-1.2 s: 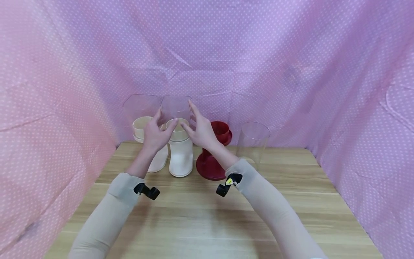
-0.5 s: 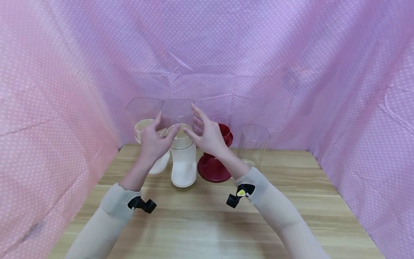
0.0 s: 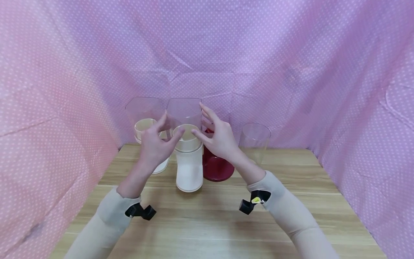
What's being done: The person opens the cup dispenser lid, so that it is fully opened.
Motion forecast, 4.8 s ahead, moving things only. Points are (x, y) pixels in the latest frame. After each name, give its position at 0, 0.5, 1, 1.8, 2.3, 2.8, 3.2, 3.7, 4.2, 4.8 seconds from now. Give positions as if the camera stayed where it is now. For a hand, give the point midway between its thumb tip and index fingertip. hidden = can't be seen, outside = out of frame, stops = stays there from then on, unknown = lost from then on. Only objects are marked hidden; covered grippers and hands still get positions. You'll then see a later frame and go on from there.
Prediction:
cream cup dispenser base: (189, 158) (202, 162) (216, 169) (220, 179) (220, 182) (221, 183) (221, 182) (221, 182) (220, 182) (217, 181)
clear square dispenser lid: (185, 120) (200, 124) (217, 131) (225, 144) (225, 148) (225, 150) (226, 149) (225, 149) stops
left hand: (173, 120) (187, 127) (204, 135) (214, 148) (213, 154) (205, 141) (210, 141) (208, 145) (213, 149) (209, 146)
right hand: (194, 117) (211, 123) (230, 132) (240, 147) (239, 152) (241, 152) (237, 153) (242, 150) stops

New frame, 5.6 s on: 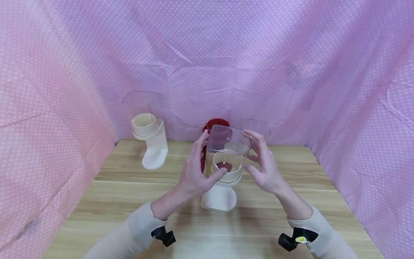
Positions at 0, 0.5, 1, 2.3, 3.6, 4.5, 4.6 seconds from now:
left hand: (215, 150) (214, 147) (213, 161) stops
right hand: (246, 149) (245, 152) (234, 130) (211, 145) (213, 144) (219, 144) (220, 144)

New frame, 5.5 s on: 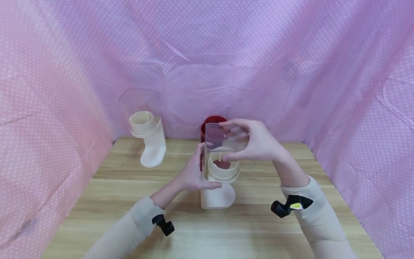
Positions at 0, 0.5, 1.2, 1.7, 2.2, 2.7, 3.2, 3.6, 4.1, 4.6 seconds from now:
clear square dispenser lid: (225, 147) (226, 146) (226, 144) (226, 145) (249, 128) (300, 118) (305, 125) (296, 134) (282, 145) (276, 149)
right hand: (220, 143) (222, 141) (222, 137) (221, 140) (252, 115) (306, 94) (308, 107) (301, 120) (288, 133) (281, 138)

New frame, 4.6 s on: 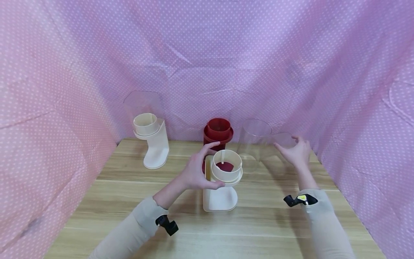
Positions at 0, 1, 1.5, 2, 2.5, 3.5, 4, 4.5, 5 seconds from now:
cream cup dispenser base: (223, 181) (225, 183) (227, 186) (227, 185) (223, 185) (217, 185) (217, 185) (212, 183) (211, 182)
left hand: (221, 165) (225, 172) (228, 174) (227, 174) (223, 174) (222, 166) (225, 166) (215, 162) (217, 162)

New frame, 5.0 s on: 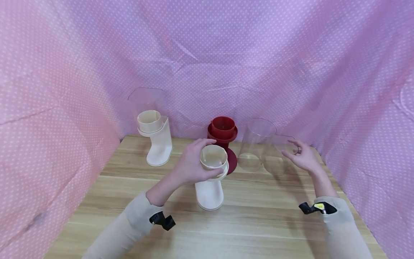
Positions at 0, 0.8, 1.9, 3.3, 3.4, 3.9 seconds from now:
cream cup dispenser base: (211, 177) (205, 174) (187, 143) stops
left hand: (218, 157) (209, 153) (188, 120) (123, 93) (122, 97) (135, 105)
right hand: (286, 145) (287, 146) (288, 146) (290, 124) (287, 120) (243, 102)

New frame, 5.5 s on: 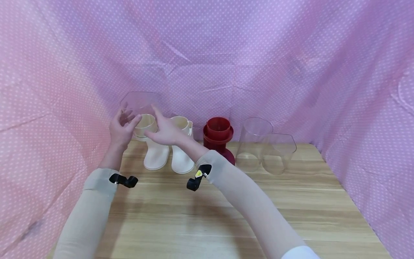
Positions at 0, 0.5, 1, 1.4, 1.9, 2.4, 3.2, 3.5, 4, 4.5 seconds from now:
cream cup dispenser with clear lid: (146, 131) (146, 132) (141, 133) (148, 139) (179, 139) (206, 146) (223, 164) (224, 169) (225, 174) (225, 175)
left hand: (129, 108) (130, 106) (125, 107) (129, 115) (157, 122) (188, 130) (207, 148) (210, 155) (211, 161) (211, 163)
right hand: (144, 117) (147, 118) (149, 119) (150, 118) (182, 117) (220, 127) (242, 150) (242, 155) (243, 162) (244, 163)

